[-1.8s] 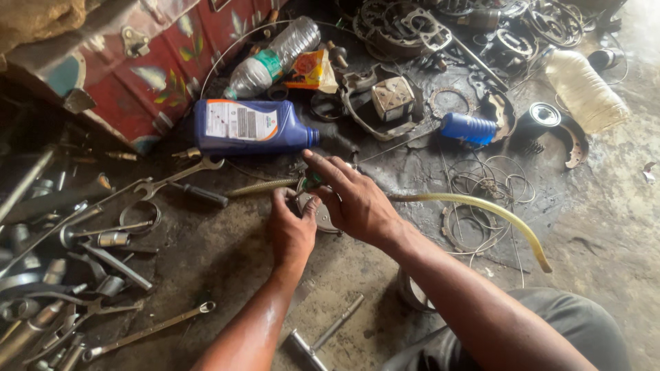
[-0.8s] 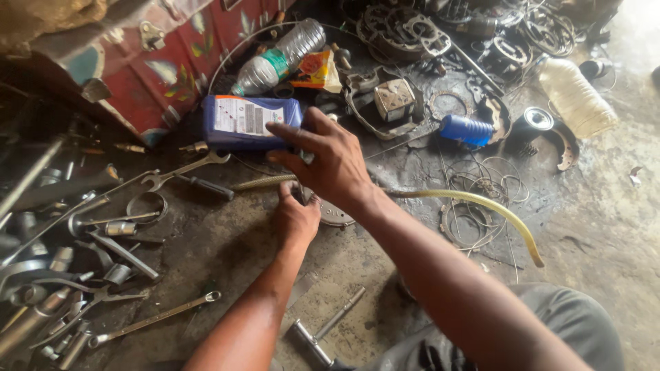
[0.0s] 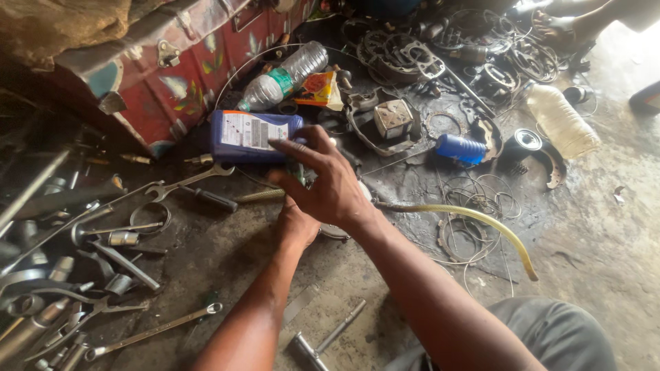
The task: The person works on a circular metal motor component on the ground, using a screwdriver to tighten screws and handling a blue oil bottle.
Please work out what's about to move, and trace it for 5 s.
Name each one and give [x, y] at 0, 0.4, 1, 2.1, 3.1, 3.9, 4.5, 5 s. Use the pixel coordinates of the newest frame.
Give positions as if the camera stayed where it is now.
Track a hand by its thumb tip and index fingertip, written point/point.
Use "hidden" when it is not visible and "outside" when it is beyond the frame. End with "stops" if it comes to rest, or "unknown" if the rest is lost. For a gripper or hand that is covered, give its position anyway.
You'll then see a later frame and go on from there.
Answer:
left hand: [326, 204]/[294, 183] [323, 204]/[295, 185] [313, 205]/[312, 182] [316, 209]/[290, 183] [322, 206]/[301, 196] [321, 208]/[296, 194] [319, 207]/[296, 191] [322, 209]/[293, 185]
right hand: [277, 179]/[272, 142] [280, 182]/[276, 144] [278, 179]/[279, 150] [283, 187]/[282, 144] [291, 176]/[282, 138] [299, 179]/[294, 149] [291, 188]/[288, 147] [290, 194]/[268, 157]

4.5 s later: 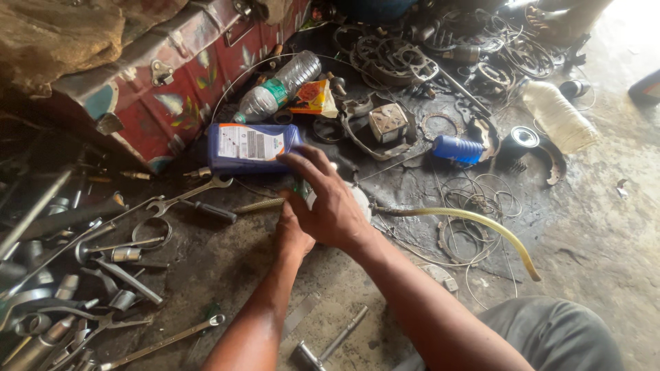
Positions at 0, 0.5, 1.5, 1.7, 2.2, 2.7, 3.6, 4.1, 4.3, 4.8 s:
green-handled screwdriver: [301, 188] [299, 186] [296, 183] [296, 182] [303, 174] [295, 188] [300, 180] [379, 160] [396, 157] [383, 151]
left hand: [320, 213]/[296, 198] [322, 215]/[293, 192] [331, 218]/[309, 201] [339, 217]/[308, 195] [329, 213]/[313, 205] [335, 212]/[306, 192] [327, 217]/[307, 207] [334, 219]/[296, 195] [340, 220]/[308, 178] [359, 233]/[329, 185]
right hand: [289, 197]/[284, 157] [288, 202]/[265, 167] [280, 183]/[270, 160] [286, 183]/[268, 157] [284, 175]/[282, 143] [294, 191]/[281, 179] [293, 188]/[289, 159] [378, 168]/[377, 127] [396, 166]/[411, 122] [380, 155]/[390, 115]

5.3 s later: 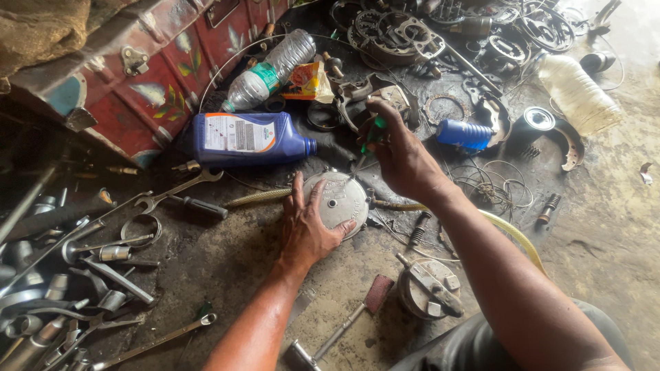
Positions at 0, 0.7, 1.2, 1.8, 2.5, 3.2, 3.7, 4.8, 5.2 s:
right hand: [375, 142]/[370, 104] [375, 144]/[371, 106] [370, 147]/[367, 110] [367, 134]/[357, 105] [367, 143]/[360, 111] [366, 139]/[354, 109] [360, 146]/[354, 115] stops

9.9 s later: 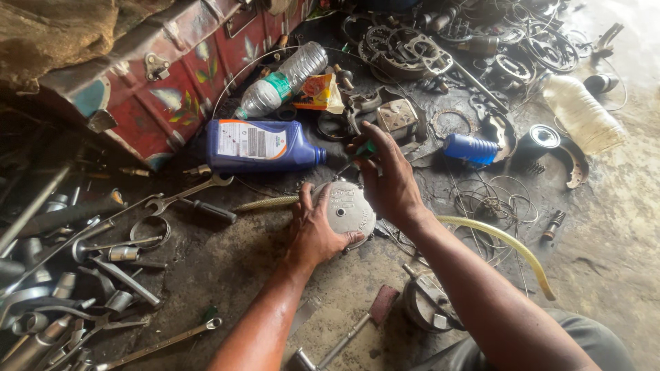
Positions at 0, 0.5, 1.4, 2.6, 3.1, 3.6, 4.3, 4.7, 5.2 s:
green-handled screwdriver: [361, 154] [358, 154] [354, 161] [344, 143] [335, 152] [348, 154] [342, 146] [346, 146] [340, 146]
right hand: [361, 159]/[363, 124] [357, 161]/[360, 125] [346, 171]/[340, 139] [331, 137]/[336, 97] [331, 133]/[330, 96] [335, 163]/[338, 118] [335, 135]/[334, 101] [338, 140]/[340, 102] [340, 136]/[341, 92]

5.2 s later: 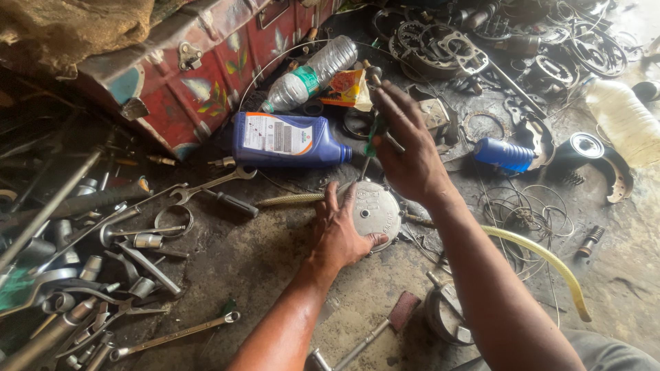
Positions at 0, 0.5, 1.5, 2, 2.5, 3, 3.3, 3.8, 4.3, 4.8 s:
small dark green screwdriver: [227, 311] [296, 289] [655, 174] hidden hidden hidden hidden hidden hidden hidden
left hand: [385, 242]/[347, 181] [261, 270]/[240, 249] outside/[627, 126] [368, 228]/[334, 176] [371, 241]/[334, 187] stops
right hand: [372, 139]/[377, 93] [371, 149]/[369, 106] [382, 151]/[384, 106] [377, 146]/[380, 113] [368, 148]/[370, 107] [369, 149]/[367, 111] [373, 144]/[368, 110] [372, 143]/[372, 103] [374, 146]/[368, 103] [355, 150]/[355, 114]

